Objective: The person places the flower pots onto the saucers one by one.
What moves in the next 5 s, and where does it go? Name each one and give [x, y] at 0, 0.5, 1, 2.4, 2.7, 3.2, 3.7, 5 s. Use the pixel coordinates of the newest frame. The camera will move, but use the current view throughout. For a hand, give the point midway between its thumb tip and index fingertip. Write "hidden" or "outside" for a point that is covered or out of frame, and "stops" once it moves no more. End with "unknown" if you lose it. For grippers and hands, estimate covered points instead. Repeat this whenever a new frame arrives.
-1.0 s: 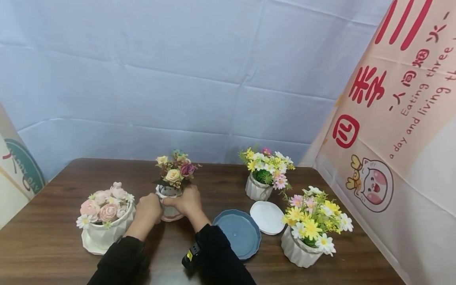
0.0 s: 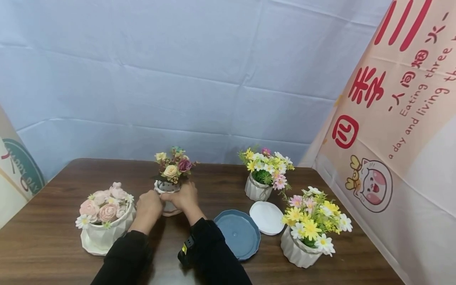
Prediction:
left hand: [162, 203] [162, 201] [162, 201] [163, 205] [166, 207] [166, 210] [173, 217] [186, 226]
right hand: [175, 185] [173, 185] [174, 185] [176, 183] [175, 183] [182, 193] [191, 198] [203, 205]

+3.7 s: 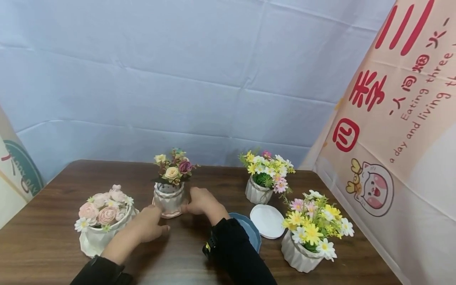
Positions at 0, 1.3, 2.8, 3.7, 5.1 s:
blue saucer: [243, 233] [243, 233] [243, 233] [243, 233] [232, 241]
left hand: [172, 220] [186, 230] [207, 231] [217, 229] [219, 233]
right hand: [191, 201] [203, 208] [245, 200] [262, 196] [267, 186]

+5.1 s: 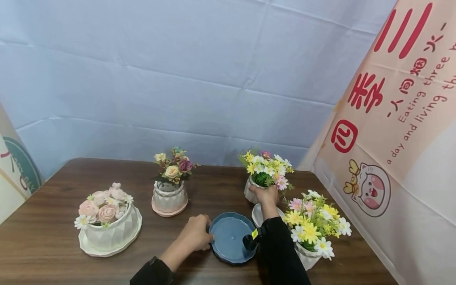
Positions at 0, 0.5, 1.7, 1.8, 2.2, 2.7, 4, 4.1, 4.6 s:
blue saucer: [234, 237] [235, 237] [232, 235] [230, 234] [225, 227] [218, 214] [215, 212] stops
left hand: [218, 232] [217, 232] [213, 227] [212, 226] [205, 222] [200, 215] stops

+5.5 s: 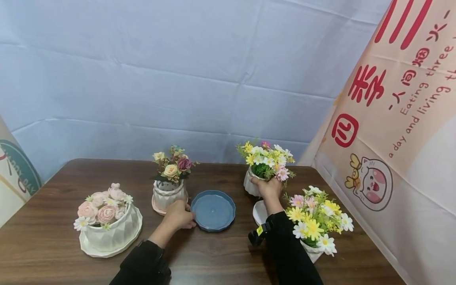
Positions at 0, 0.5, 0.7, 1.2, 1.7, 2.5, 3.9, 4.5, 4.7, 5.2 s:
white ribbed pot with yellow and white daisies and a magenta flower: [262, 169] [256, 170] [253, 172] [244, 175] [233, 179] [221, 186] [214, 192] [216, 191] [218, 189] [222, 185]
left hand: [198, 214] [198, 214] [198, 215] [198, 215] [197, 215] [198, 214] [198, 214] [200, 213] [203, 210] [208, 210]
right hand: [267, 176] [259, 179] [255, 181] [246, 183] [236, 186] [225, 193] [219, 199] [221, 198] [224, 196] [228, 194]

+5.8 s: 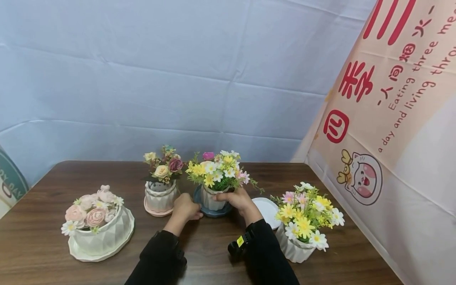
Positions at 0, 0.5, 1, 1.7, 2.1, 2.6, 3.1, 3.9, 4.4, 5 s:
left hand: [202, 204] [203, 202] [202, 202] [202, 205] [202, 205] [203, 206] [199, 207] [203, 217] [212, 221] [226, 223]
right hand: [223, 189] [225, 187] [224, 186] [225, 183] [225, 184] [227, 187] [228, 196] [233, 202] [238, 213] [247, 222]

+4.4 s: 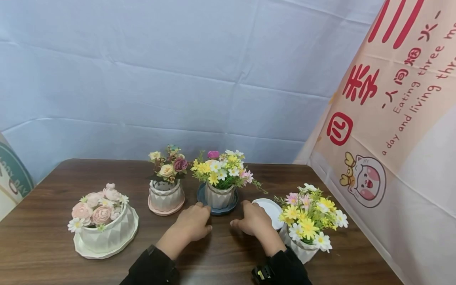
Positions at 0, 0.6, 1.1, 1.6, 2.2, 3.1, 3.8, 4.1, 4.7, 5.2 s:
left hand: [216, 221] [229, 223] [237, 225] [246, 227] [248, 221] [254, 215] [256, 215] [256, 216] stops
right hand: [242, 213] [250, 223] [260, 233] [272, 239] [291, 245] unknown

